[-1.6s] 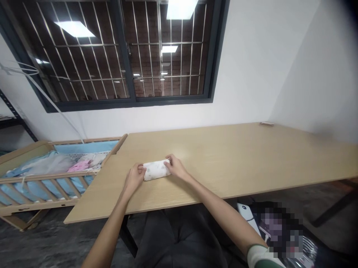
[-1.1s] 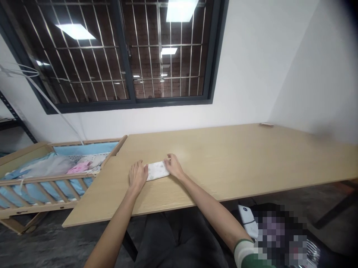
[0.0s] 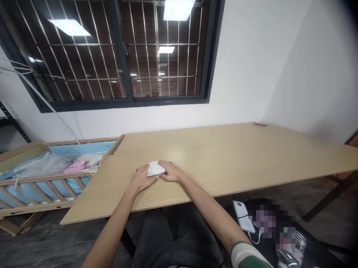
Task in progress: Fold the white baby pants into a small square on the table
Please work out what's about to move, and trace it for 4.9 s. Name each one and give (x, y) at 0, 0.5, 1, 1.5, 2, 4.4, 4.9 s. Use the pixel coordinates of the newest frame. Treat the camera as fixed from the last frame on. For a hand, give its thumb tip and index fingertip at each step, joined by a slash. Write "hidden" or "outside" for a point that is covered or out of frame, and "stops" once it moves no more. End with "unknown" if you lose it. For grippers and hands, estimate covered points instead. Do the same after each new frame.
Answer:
white patterned baby pants: (155, 169) (155, 163) (160, 170) (158, 170) (158, 170) (97, 254) (91, 251)
left hand: (156, 176)/(150, 165) (147, 165)/(148, 161) (154, 173)/(151, 173) (171, 185)/(165, 174) (171, 185)/(163, 175) unknown
right hand: (160, 175)/(157, 163) (163, 158)/(161, 152) (162, 159)/(161, 155) (149, 182)/(142, 180) (157, 167)/(153, 161) outside/(98, 231) (135, 222)/(122, 221)

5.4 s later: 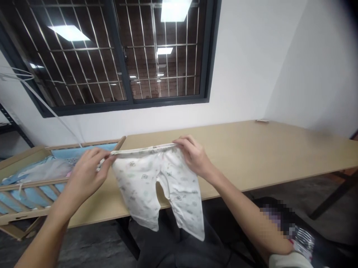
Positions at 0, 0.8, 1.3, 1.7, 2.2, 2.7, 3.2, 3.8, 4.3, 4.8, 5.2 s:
white patterned baby pants: (157, 177) (164, 168) (165, 166) (165, 164) (163, 166) (157, 170) (151, 177) (150, 176) stops
left hand: (113, 157)/(113, 158) (154, 154)/(151, 152) (159, 158)/(157, 155) (184, 172)/(181, 173) (198, 192)/(196, 193) (167, 185)/(168, 191) (142, 197)/(143, 203) (148, 202)/(145, 196) (162, 215)/(158, 201) (159, 216)/(159, 197) (160, 216)/(160, 197)
right hand: (181, 146)/(172, 142) (177, 151)/(174, 149) (176, 155)/(173, 155) (178, 152)/(176, 148) (176, 152)/(176, 151) (164, 144)/(166, 143) (150, 151)/(151, 148) (143, 152)/(144, 150) (135, 206)/(125, 199) (145, 167)/(143, 161) (152, 154)/(152, 149)

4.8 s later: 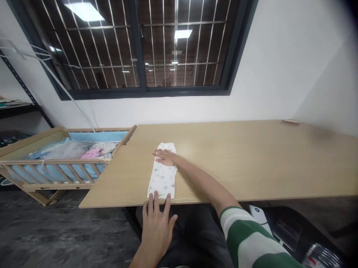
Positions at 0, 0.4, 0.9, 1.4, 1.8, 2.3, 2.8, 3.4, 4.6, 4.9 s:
white patterned baby pants: (163, 173) (163, 173) (163, 173) (167, 172) (168, 172) (168, 173) (169, 174) (175, 184) (172, 172) (174, 173)
left hand: (169, 212)/(170, 194) (169, 212)/(171, 194) (157, 206)/(158, 193) (153, 204)/(157, 198) (151, 197)/(155, 197) (151, 196)/(155, 196) (152, 197)/(154, 195) (153, 211)/(161, 208) (163, 156)/(162, 154) (181, 189)/(172, 179)
right hand: (156, 160)/(154, 154) (163, 147)/(164, 141) (168, 191)/(165, 191) (172, 198)/(168, 193) (176, 195)/(170, 192) (174, 194)/(171, 195) (173, 199)/(169, 195) (180, 210)/(176, 211) (174, 154)/(173, 152) (160, 171)/(155, 162)

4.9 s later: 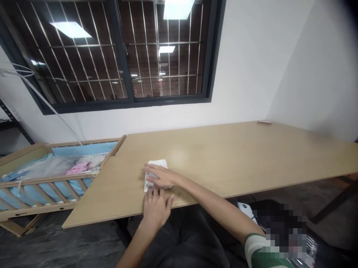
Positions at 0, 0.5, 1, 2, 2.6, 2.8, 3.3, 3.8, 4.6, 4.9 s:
white patterned baby pants: (156, 171) (156, 171) (156, 171) (168, 186) (167, 177) (166, 176) (161, 177) (161, 177) (164, 177) (165, 169)
left hand: (169, 193)/(161, 184) (171, 198)/(163, 187) (169, 199)/(163, 187) (152, 199)/(155, 197) (152, 172)/(155, 169) (152, 172)/(154, 170) (169, 175)/(160, 166) (164, 182)/(156, 172) (157, 183)/(156, 172) (156, 173)/(154, 170)
right hand: (148, 178)/(143, 169) (151, 177)/(146, 171) (153, 168)/(150, 161) (178, 194)/(173, 193) (172, 168)/(172, 167) (172, 168)/(173, 165) (164, 179)/(160, 166) (167, 176)/(165, 167) (173, 177)/(165, 167) (169, 160)/(170, 150)

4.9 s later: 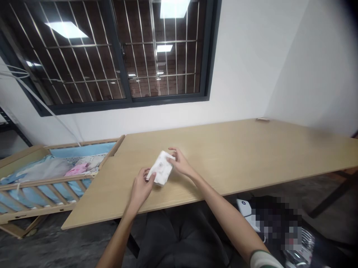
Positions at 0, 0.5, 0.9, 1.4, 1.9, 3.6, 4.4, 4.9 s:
white patterned baby pants: (161, 168) (165, 177) (162, 173) (162, 173) (162, 173) outside (107, 267) outside
left hand: (155, 173)/(153, 169) (159, 181)/(155, 176) (175, 192)/(168, 181) (175, 196)/(169, 185) (174, 195)/(169, 181) unknown
right hand: (167, 159)/(168, 150) (162, 166)/(163, 161) (149, 184)/(142, 176) (154, 183)/(148, 179) (159, 169)/(155, 163) (109, 256)/(119, 245) outside/(112, 251) (134, 232)/(125, 232)

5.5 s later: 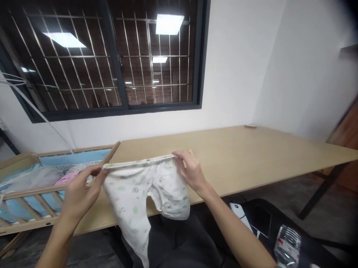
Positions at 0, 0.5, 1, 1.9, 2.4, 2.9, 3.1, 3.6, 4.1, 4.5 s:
white patterned baby pants: (145, 191) (162, 187) (162, 187) (162, 174) (158, 174) (153, 176) (149, 176) (145, 183) (139, 181) (139, 181)
left hand: (107, 171)/(104, 168) (145, 171)/(144, 173) (155, 181)/(150, 174) (160, 165)/(158, 162) (194, 198)/(193, 197) (177, 189)/(178, 186) (160, 192)/(163, 191) (134, 206)/(140, 203) (148, 211)/(147, 201) (155, 222)/(154, 210)
right hand: (177, 158)/(171, 155) (178, 165)/(175, 164) (175, 172)/(173, 172) (171, 157)/(170, 157) (175, 159)/(174, 158) (165, 150)/(166, 149) (154, 150)/(156, 148) (142, 159)/(142, 156) (128, 178)/(126, 172) (131, 213)/(121, 206)

